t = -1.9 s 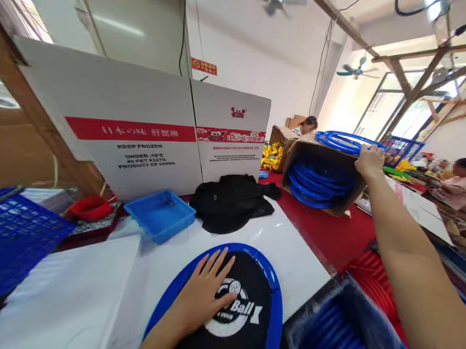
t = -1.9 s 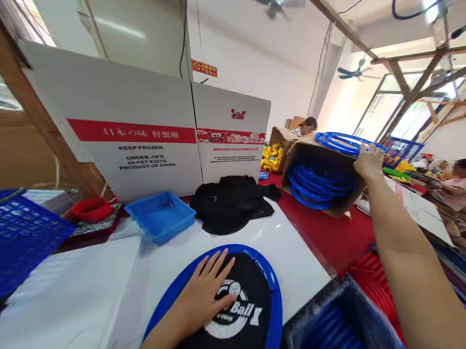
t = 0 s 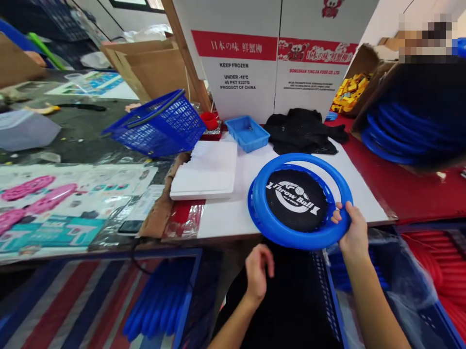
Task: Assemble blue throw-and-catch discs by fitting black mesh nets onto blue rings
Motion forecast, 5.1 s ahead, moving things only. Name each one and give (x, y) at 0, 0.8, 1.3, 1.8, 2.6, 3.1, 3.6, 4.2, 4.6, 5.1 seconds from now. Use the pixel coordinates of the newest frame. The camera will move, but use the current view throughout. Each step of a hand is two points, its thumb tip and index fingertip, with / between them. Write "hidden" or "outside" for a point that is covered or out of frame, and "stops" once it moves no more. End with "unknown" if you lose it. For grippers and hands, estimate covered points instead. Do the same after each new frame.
blue ring with black mesh net: (293, 201) (299, 202) (299, 219) (302, 219) (310, 218) (310, 224) (310, 221) (305, 220) (303, 219) (297, 219)
blue plastic ring: (303, 201) (310, 200) (301, 199) (305, 210) (311, 224) (312, 224) (312, 223) (304, 223) (302, 221) (297, 220)
left hand: (257, 245)/(271, 258) (316, 239)/(305, 216) (327, 254)/(312, 217) (323, 261)/(311, 217) (333, 271)/(319, 227) (335, 273)/(320, 224) (333, 275)/(317, 223) (297, 241)/(301, 238) (291, 246)/(285, 251) (291, 255)/(282, 238)
right hand: (347, 203)/(347, 210) (347, 244)/(338, 219) (356, 232)/(335, 208) (373, 246)/(359, 227) (390, 265)/(374, 245) (387, 263)/(373, 245) (389, 265)/(374, 248) (349, 270)/(330, 263) (326, 265)/(319, 251) (340, 249)/(337, 241)

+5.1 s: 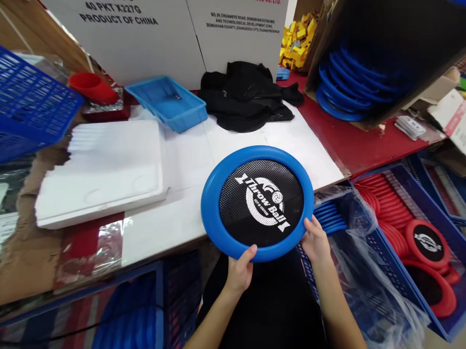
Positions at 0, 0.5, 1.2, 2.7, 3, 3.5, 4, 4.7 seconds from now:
blue ring with black mesh net: (258, 202) (263, 196) (264, 197) (281, 254) (284, 255) (268, 258) (286, 256) (276, 251)
blue plastic ring: (258, 203) (261, 196) (264, 197) (281, 265) (285, 266) (268, 272) (287, 266) (276, 258)
left hand: (256, 242)/(246, 225) (262, 239)/(254, 228) (265, 243)/(253, 227) (244, 285)/(251, 248) (260, 283)/(276, 256) (197, 275)/(207, 251) (272, 285)/(281, 257) (229, 278)/(234, 248)
right hand: (303, 220)/(301, 211) (294, 232)/(292, 220) (304, 222)/(299, 215) (312, 260)/(297, 245) (306, 277)/(299, 254) (329, 258)/(320, 239) (306, 278)/(297, 252) (316, 254)/(313, 233)

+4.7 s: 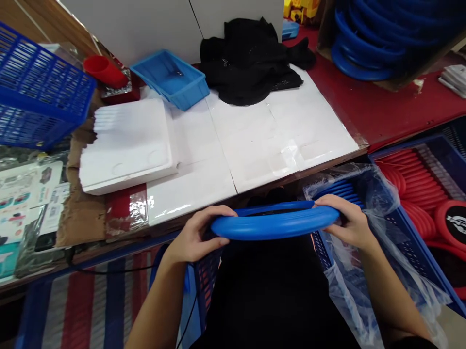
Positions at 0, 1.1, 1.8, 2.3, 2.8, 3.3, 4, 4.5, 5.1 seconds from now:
blue ring with black mesh net: (275, 218) (278, 217) (278, 228) (266, 220) (268, 218) (273, 220) (265, 223) (270, 231) (267, 232)
blue plastic ring: (275, 225) (278, 225) (278, 237) (266, 228) (268, 223) (274, 226) (265, 228) (270, 235) (267, 239)
left hand: (231, 239)/(235, 214) (256, 246)/(262, 216) (259, 261)/(271, 225) (236, 246)/(243, 214) (235, 232)/(238, 208) (250, 245)/(259, 215) (260, 241)/(268, 218) (246, 266)/(251, 223) (242, 269)/(248, 232)
right hand: (317, 223)/(315, 203) (299, 239)/(295, 207) (290, 247)/(289, 223) (297, 236)/(294, 214) (302, 230)/(298, 211) (301, 229)/(297, 212) (272, 236)/(266, 217) (300, 234)/(294, 217) (300, 245)/(294, 215)

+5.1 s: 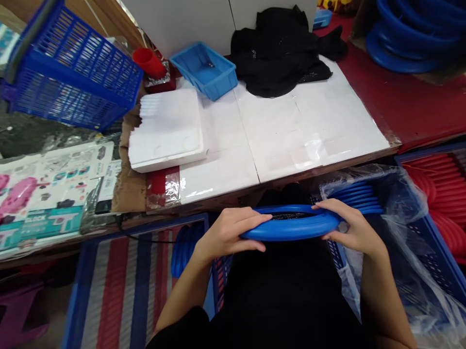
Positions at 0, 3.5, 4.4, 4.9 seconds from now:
right hand: (321, 237)/(317, 208) (286, 196)/(281, 186) unknown

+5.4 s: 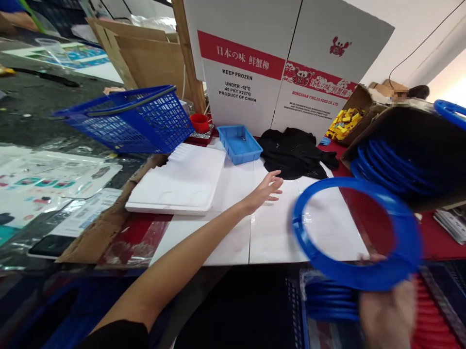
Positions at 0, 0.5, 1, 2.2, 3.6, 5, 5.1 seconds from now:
blue plastic ring: (357, 233) (261, 229) (266, 234) (277, 234) (270, 233) (273, 231) (273, 231)
black mesh net with logo: hidden hidden (312, 158) (349, 185) (274, 230) stops
left hand: (281, 180)/(280, 173) (263, 193)/(272, 190) (257, 189)/(260, 185) (303, 152)/(300, 142) (273, 238)/(288, 226) (273, 227)/(276, 206) (275, 224)/(274, 207)
right hand: (369, 261)/(367, 247) (307, 202)/(310, 213) (327, 160)/(322, 158) (357, 158)/(348, 162) (294, 201)/(288, 194) (285, 201)/(279, 196) (285, 201)/(279, 196)

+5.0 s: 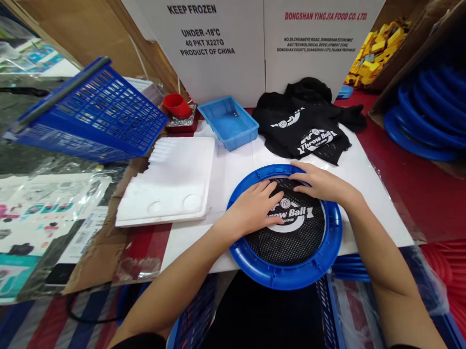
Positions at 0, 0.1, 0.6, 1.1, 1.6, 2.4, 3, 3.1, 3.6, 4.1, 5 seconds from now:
black mesh net with logo: (285, 219) (285, 219) (282, 222) (283, 217) (283, 215) (282, 213) stops
left hand: (284, 220)/(285, 194) (286, 217)/(283, 196) (274, 188)/(273, 187) (280, 174)/(281, 172) (277, 172)/(284, 174) (275, 174)/(285, 173) (269, 178)/(284, 172) (267, 179)/(283, 171) (269, 178)/(282, 170) stops
right hand: (296, 186)/(287, 180) (296, 186)/(288, 181) (299, 188)/(295, 195) (295, 177)/(290, 174) (295, 180)/(282, 175) (289, 170)/(288, 173) (295, 175)/(287, 176) (296, 175)/(287, 175) (296, 172)/(286, 174) (295, 171)/(285, 173) (300, 172)/(288, 174)

